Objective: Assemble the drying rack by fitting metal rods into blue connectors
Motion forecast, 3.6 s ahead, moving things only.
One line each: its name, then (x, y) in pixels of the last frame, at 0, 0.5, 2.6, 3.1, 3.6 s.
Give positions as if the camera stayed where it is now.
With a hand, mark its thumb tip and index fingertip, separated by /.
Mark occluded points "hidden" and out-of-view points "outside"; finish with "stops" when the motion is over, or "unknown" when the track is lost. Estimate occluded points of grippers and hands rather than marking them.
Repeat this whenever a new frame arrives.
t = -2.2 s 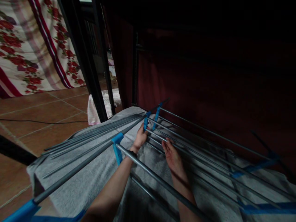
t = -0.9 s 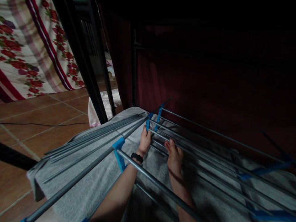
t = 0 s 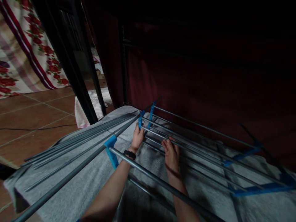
thin grey metal rod: (181, 150) (181, 150) (189, 163) stops
metal rack frame with blue connectors: (180, 162) (179, 162) (184, 176) stops
left hand: (144, 126)/(144, 126) (144, 126)/(143, 127) (141, 137)/(138, 129) (138, 194)/(142, 183) (131, 217)/(135, 204)

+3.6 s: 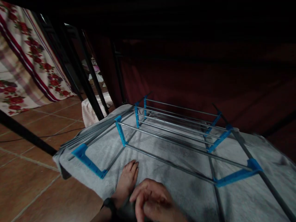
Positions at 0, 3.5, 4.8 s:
thin grey metal rod: hidden (162, 170) (155, 157)
left hand: (137, 169)/(139, 164) (128, 168)/(128, 165) (138, 151)/(136, 150)
right hand: (141, 202)/(130, 199) (195, 176)/(194, 174) (196, 171)/(196, 170)

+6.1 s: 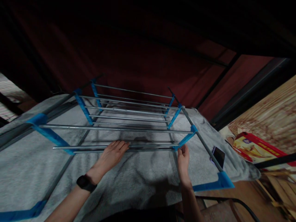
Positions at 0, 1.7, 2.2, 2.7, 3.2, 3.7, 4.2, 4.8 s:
thin grey metal rod: (119, 147) (131, 155) (133, 153) (127, 152) (124, 149) stops
left hand: (125, 149)/(129, 146) (133, 156)/(137, 152) (137, 154)/(143, 152) (137, 153)/(147, 148) (139, 149)/(147, 146) (142, 146)/(147, 145) (144, 150)/(148, 145) (144, 147)/(148, 145)

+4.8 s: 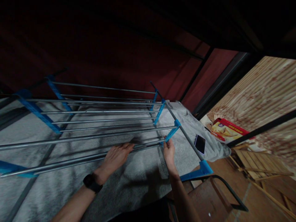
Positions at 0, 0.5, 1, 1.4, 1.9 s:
thin grey metal rod: (105, 155) (112, 156) (108, 161) (108, 161) (99, 166)
left hand: (130, 150)/(134, 147) (127, 155)/(135, 149) (82, 176)/(87, 160) (28, 189)/(12, 185) (29, 176)/(25, 166)

